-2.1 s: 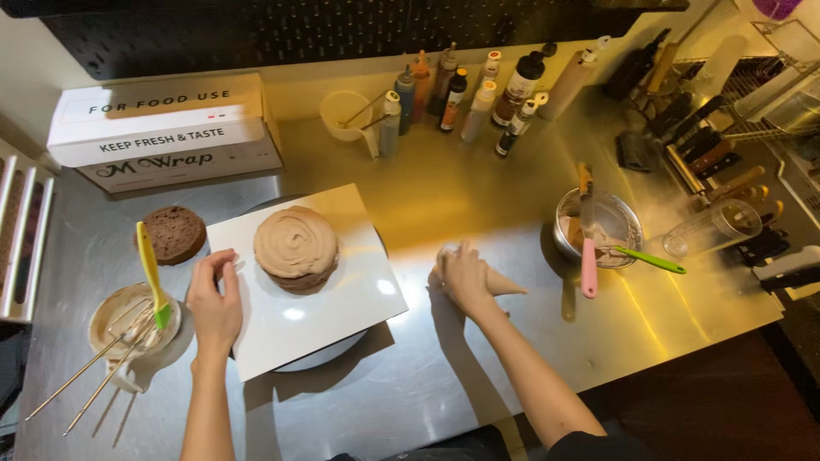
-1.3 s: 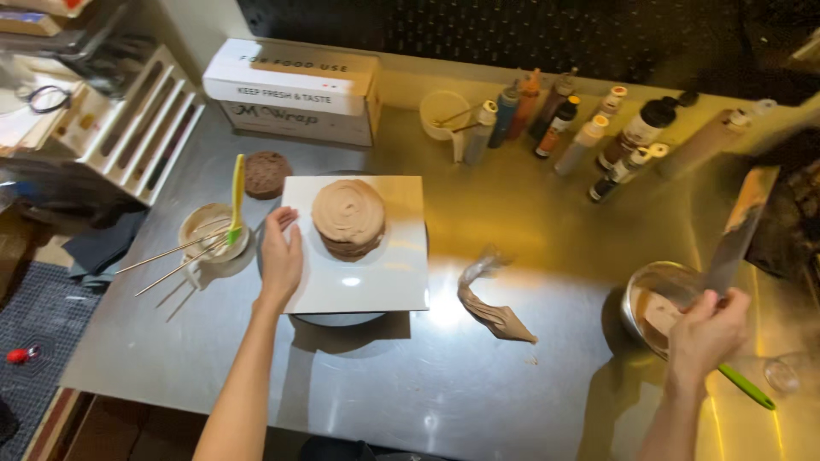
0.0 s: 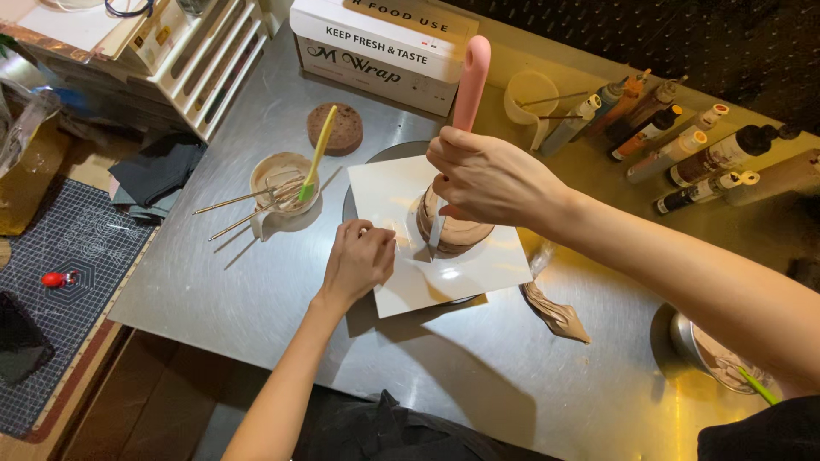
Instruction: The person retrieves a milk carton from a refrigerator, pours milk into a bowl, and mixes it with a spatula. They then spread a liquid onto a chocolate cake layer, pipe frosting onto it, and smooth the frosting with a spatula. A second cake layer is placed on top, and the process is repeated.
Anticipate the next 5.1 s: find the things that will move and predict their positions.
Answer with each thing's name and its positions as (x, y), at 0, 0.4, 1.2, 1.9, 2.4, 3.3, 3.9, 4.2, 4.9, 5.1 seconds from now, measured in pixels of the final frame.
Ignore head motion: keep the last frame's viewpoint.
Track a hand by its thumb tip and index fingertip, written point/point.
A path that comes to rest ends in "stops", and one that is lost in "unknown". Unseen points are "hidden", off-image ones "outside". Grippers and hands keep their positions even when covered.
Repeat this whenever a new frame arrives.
pink-handled metal icing spatula: (457, 147) (440, 159) (399, 155) (412, 133) (430, 127) (588, 208) (545, 265) (556, 251) (526, 244) (519, 252)
frosted chocolate cake on white square board: (447, 229) (436, 233) (416, 231) (422, 212) (437, 214) (448, 219) (448, 214) (447, 214) (431, 205) (428, 203)
left hand: (393, 245)/(390, 238) (425, 280)/(419, 268) (396, 276)/(388, 272) (382, 242)/(373, 241) (404, 218)/(389, 225) (387, 235)/(387, 219) (388, 239)/(389, 216) (401, 262)/(398, 240) (405, 268)/(403, 256) (383, 259)/(377, 238)
right hand: (448, 207)/(468, 177) (456, 201)/(457, 185) (424, 195)/(419, 180) (434, 175)/(437, 162) (444, 176)/(445, 157) (581, 226)/(575, 187) (540, 277)/(539, 251) (551, 263)/(553, 240) (522, 255)/(525, 232) (513, 262)/(515, 239)

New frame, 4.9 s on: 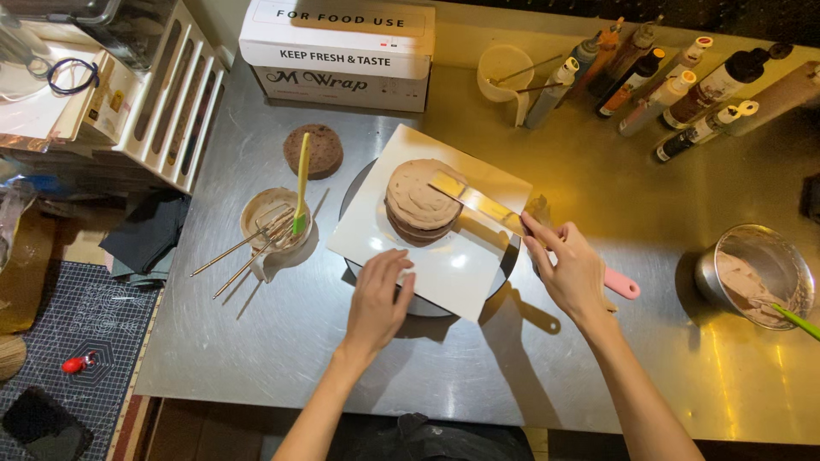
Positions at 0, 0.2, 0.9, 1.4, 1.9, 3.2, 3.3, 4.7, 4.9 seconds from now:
pink-handled metal icing spatula: (532, 232) (525, 242) (539, 262) (560, 281) (555, 240) (516, 278) (499, 286) (398, 113) (411, 129)
frosted chocolate cake on white square board: (425, 210) (422, 209) (432, 232) (449, 231) (449, 219) (424, 214) (423, 217) (446, 230) (447, 231)
left hand: (413, 280)/(408, 268) (389, 276)/(378, 255) (469, 340)/(461, 321) (461, 326)/(451, 310) (420, 281)/(412, 267) (420, 305)/(405, 286) (433, 317)/(416, 295) (486, 351)/(460, 294) (482, 351)/(456, 292)
right hand: (529, 242)/(527, 218) (521, 251)/(519, 227) (541, 282)/(535, 253) (555, 293)/(550, 266) (552, 253)/(552, 229) (510, 292)/(507, 265) (508, 298)/(501, 269) (400, 195)/(423, 154) (408, 206)/(434, 167)

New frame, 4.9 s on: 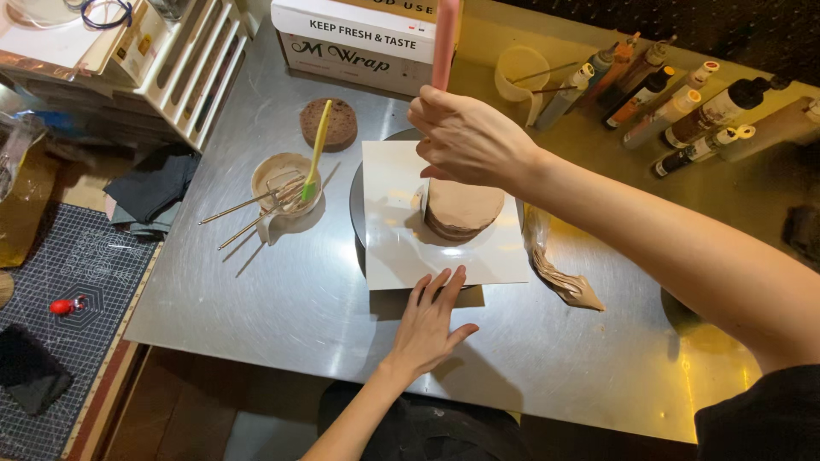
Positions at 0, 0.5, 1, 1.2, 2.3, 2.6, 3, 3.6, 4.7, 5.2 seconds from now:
pink-handled metal icing spatula: (436, 102) (449, 133) (417, 137) (413, 134) (470, 127) (475, 149) (671, 170) (645, 307) (539, 221) (532, 186)
frosted chocolate cake on white square board: (456, 211) (445, 218) (429, 214) (424, 208) (457, 206) (457, 216) (438, 209) (434, 217) (432, 204) (427, 196)
left hand: (478, 329)/(458, 271) (419, 296)/(404, 258) (443, 298)/(433, 269) (422, 290)/(410, 262) (404, 223)/(397, 215) (400, 198)/(392, 190) (384, 248)/(376, 234) (381, 250)/(373, 235) (386, 260)/(377, 246) (388, 252)/(385, 244)
right hand: (424, 178)/(453, 142) (438, 205)/(457, 172) (420, 206)/(436, 171) (425, 194)/(440, 167) (465, 188)/(476, 162) (471, 210)/(486, 180) (621, 202)/(628, 172) (633, 314)/(655, 307) (534, 234)/(523, 211) (533, 203)/(524, 178)

